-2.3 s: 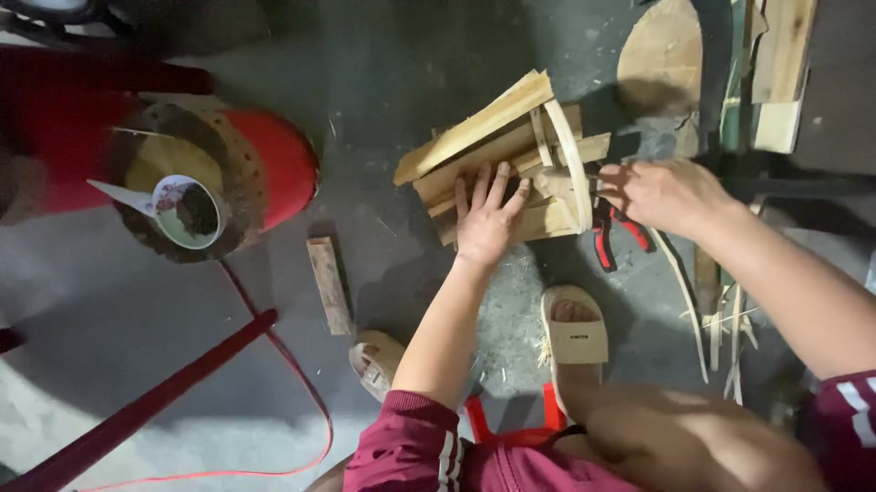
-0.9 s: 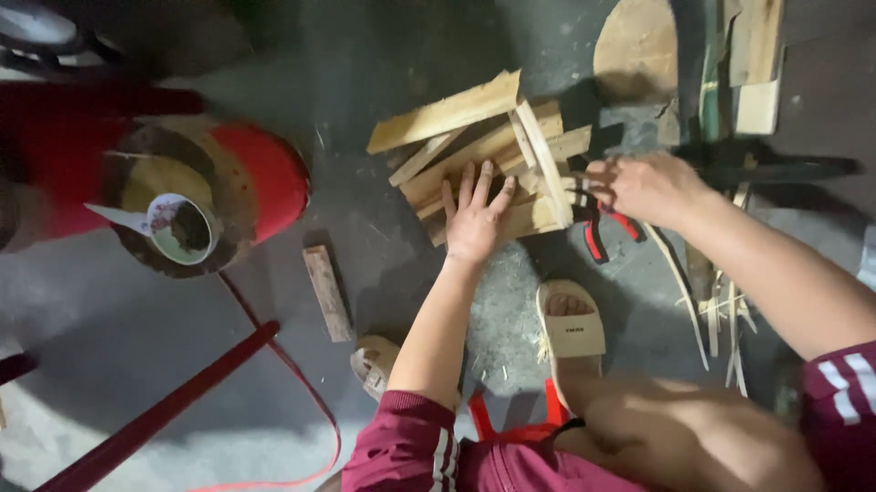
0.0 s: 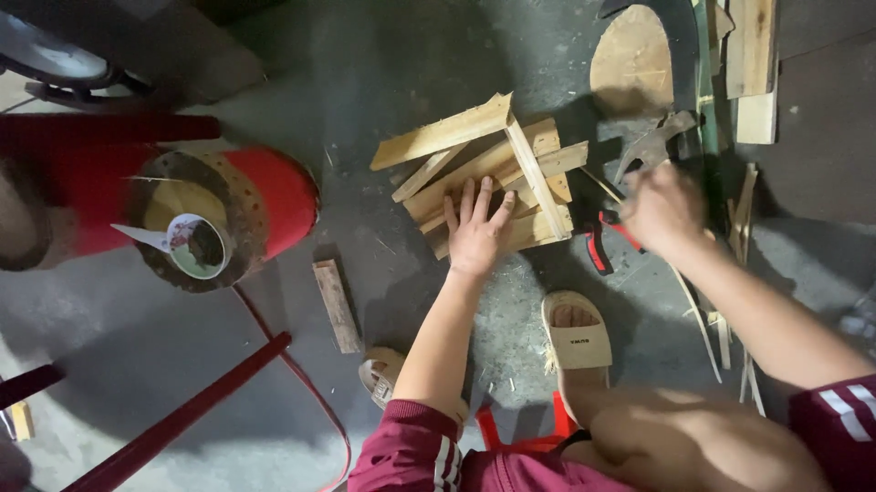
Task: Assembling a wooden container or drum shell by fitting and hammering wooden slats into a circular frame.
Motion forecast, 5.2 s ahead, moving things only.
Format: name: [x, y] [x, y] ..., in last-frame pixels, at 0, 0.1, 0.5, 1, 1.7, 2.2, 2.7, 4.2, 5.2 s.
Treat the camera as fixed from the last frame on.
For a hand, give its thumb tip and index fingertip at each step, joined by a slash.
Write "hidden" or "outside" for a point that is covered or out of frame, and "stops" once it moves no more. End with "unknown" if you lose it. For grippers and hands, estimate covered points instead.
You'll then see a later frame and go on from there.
bamboo hoop with attached wooden slats: [476, 167] [479, 165] [484, 167] [483, 168] [494, 177] [491, 183] [491, 182] [490, 193] [476, 181]
left hand: [507, 226]/[511, 197] [510, 227]/[512, 195] [458, 186]/[454, 172] [425, 182]/[419, 147] [421, 212]/[414, 193] [401, 185]/[404, 169] [422, 209]/[419, 181] [425, 230]/[413, 203] [431, 230]/[419, 208]
right hand: [628, 204]/[637, 190] [573, 237]/[579, 196] [556, 239]/[556, 240] [558, 237]/[558, 239] [567, 226]/[575, 230] [569, 233]/[575, 222] [515, 219]/[522, 219] [523, 215]/[532, 207] [509, 224]/[518, 211]

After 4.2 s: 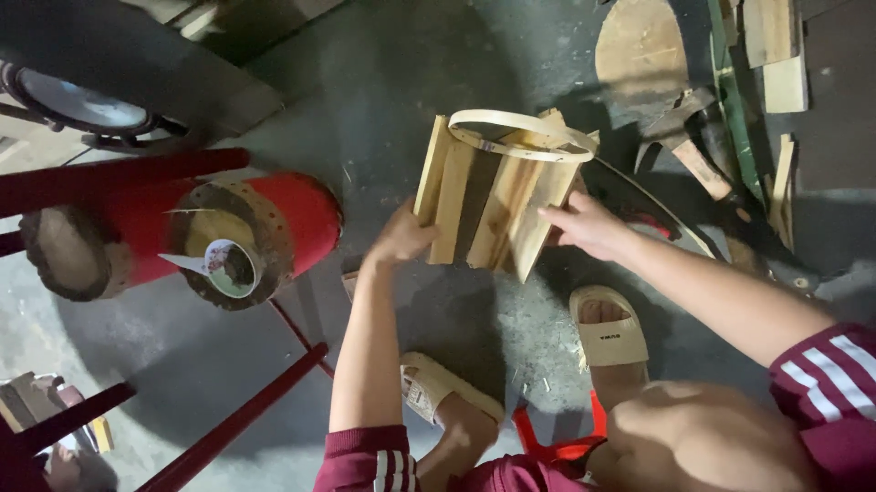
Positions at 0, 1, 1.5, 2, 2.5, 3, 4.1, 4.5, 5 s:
bamboo hoop with attached wooden slats: [500, 191] [485, 181] [493, 177] [496, 183] [493, 183] [492, 181] [492, 188] stops
left hand: [438, 231]/[427, 207] [443, 231]/[432, 211] [459, 241]/[447, 218] [338, 187]/[329, 166] [310, 153]/[271, 111] [247, 197]/[207, 169] [80, 206]/[82, 198] [436, 246]/[405, 224] [487, 283]/[442, 247]
right hand: [533, 210]/[544, 202] [521, 221]/[531, 207] [546, 204]/[547, 193] [553, 202]/[564, 202] [545, 196]/[558, 197] [542, 197]/[560, 198] [545, 202]/[561, 205] [545, 208]/[569, 211] [548, 208]/[572, 211]

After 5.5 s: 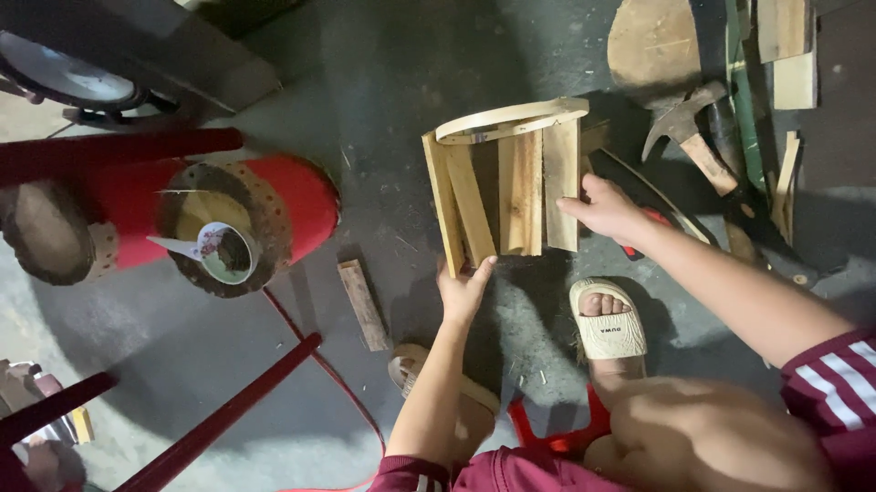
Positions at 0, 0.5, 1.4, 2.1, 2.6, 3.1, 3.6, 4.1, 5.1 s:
left hand: [496, 260]/[467, 252] [478, 261]/[468, 261] [485, 258]/[478, 255] [482, 253]/[473, 255] [479, 255]/[464, 252] [486, 265]/[449, 257] [506, 289]/[466, 266] [508, 296]/[477, 279] [215, 232]/[223, 245]
right hand: [555, 204]/[573, 206] [556, 201]/[572, 206] [572, 194]/[582, 198] [572, 197]/[586, 199] [570, 202]/[586, 204] [574, 201]/[585, 193] [686, 162]/[710, 148] [680, 166]/[702, 153] [724, 158]/[736, 145]

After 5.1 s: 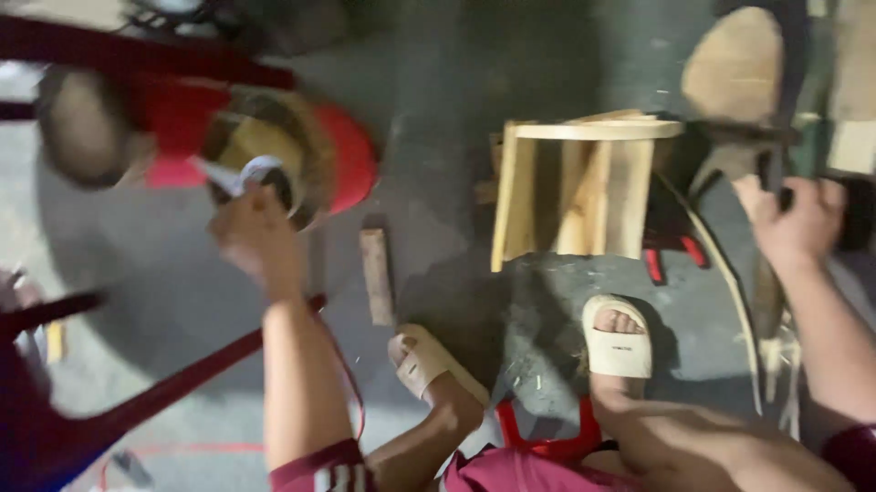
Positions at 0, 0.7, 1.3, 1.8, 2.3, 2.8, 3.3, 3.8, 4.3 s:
bamboo hoop with attached wooden slats: [575, 189] [575, 189] [575, 189] [575, 189] [561, 196] [571, 191] [560, 202] [524, 213] [527, 212]
left hand: [262, 187]/[266, 202] [225, 212]/[227, 213] [606, 322]/[584, 301] [581, 319]/[572, 324] [517, 259]/[492, 241] [530, 264]/[519, 261] [519, 271]/[506, 270] [500, 288]/[490, 284] [499, 288]/[489, 285]
right hand: [770, 196]/[784, 185] [812, 178]/[824, 168] [624, 323]/[614, 321] [644, 235]/[643, 225] [620, 212]/[630, 203] [626, 203]/[624, 207] [608, 211]/[606, 217] [583, 234]/[585, 229] [797, 117]/[809, 109]

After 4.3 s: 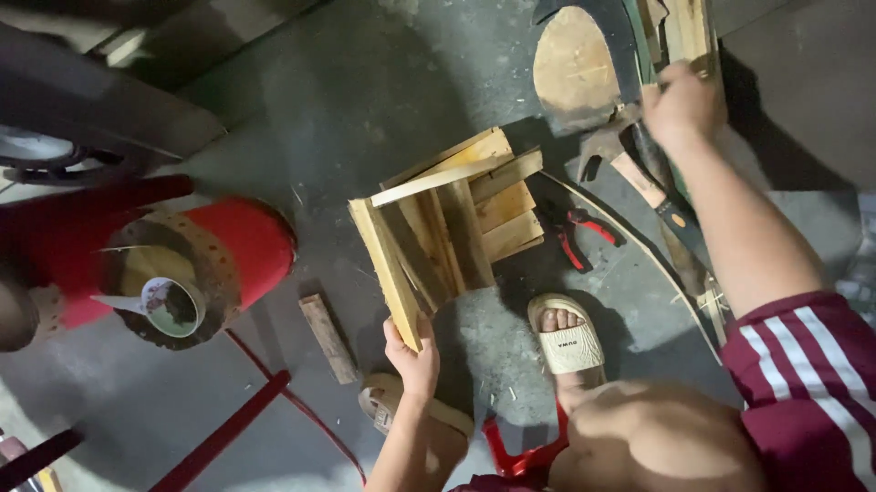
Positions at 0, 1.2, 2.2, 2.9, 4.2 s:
bamboo hoop with attached wooden slats: [424, 243] [417, 239] [432, 240] [451, 232] [440, 237]
flat wooden slat: [688, 38] [517, 206] [485, 213] [494, 208] [493, 217]
left hand: [421, 319]/[412, 317] [424, 309]/[408, 303] [433, 320]/[410, 306] [467, 326]/[426, 298] [499, 273]/[510, 284]
right hand: [654, 93]/[663, 84] [551, 243]/[559, 241] [502, 160]/[495, 149] [503, 155]/[510, 152] [501, 164]/[493, 157]

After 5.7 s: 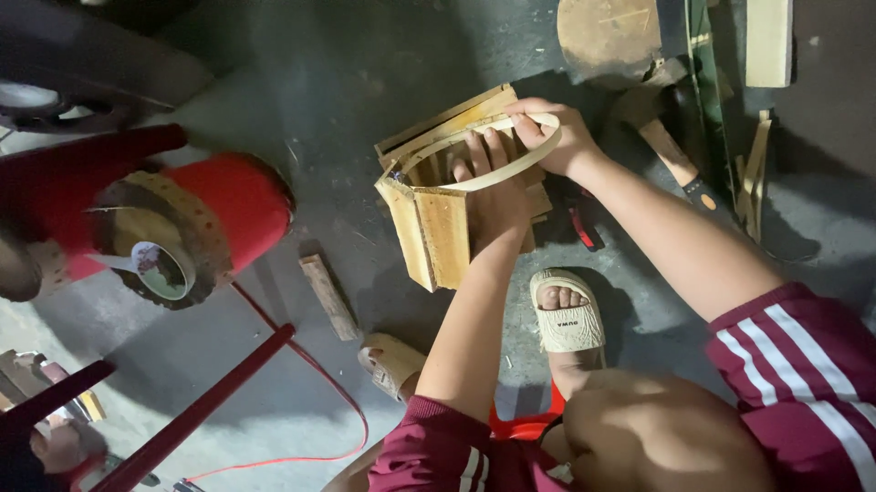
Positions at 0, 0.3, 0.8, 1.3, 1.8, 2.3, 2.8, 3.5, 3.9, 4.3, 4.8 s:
claw hammer: [676, 163] [676, 163] [676, 163] [676, 163] [676, 163] [676, 163] [676, 163] [676, 163] [667, 165] [686, 186] [578, 218]
left hand: [506, 176]/[495, 141] [502, 170]/[491, 138] [502, 164]/[491, 138] [510, 170]/[492, 136] [535, 186]/[503, 147] [456, 150]/[467, 146] [491, 156]/[482, 138] [491, 142]/[483, 141] [490, 147]/[483, 141] [489, 147]/[485, 141] [499, 153]/[489, 144]
right hand: [516, 121]/[506, 114] [519, 129]/[521, 109] [554, 155]/[555, 143] [549, 162]/[549, 164] [479, 127]/[491, 143] [478, 139]/[483, 126] [477, 140]/[475, 132] [515, 182]/[522, 187] [655, 178]/[676, 147] [679, 190]/[683, 170] [566, 204]/[557, 194]

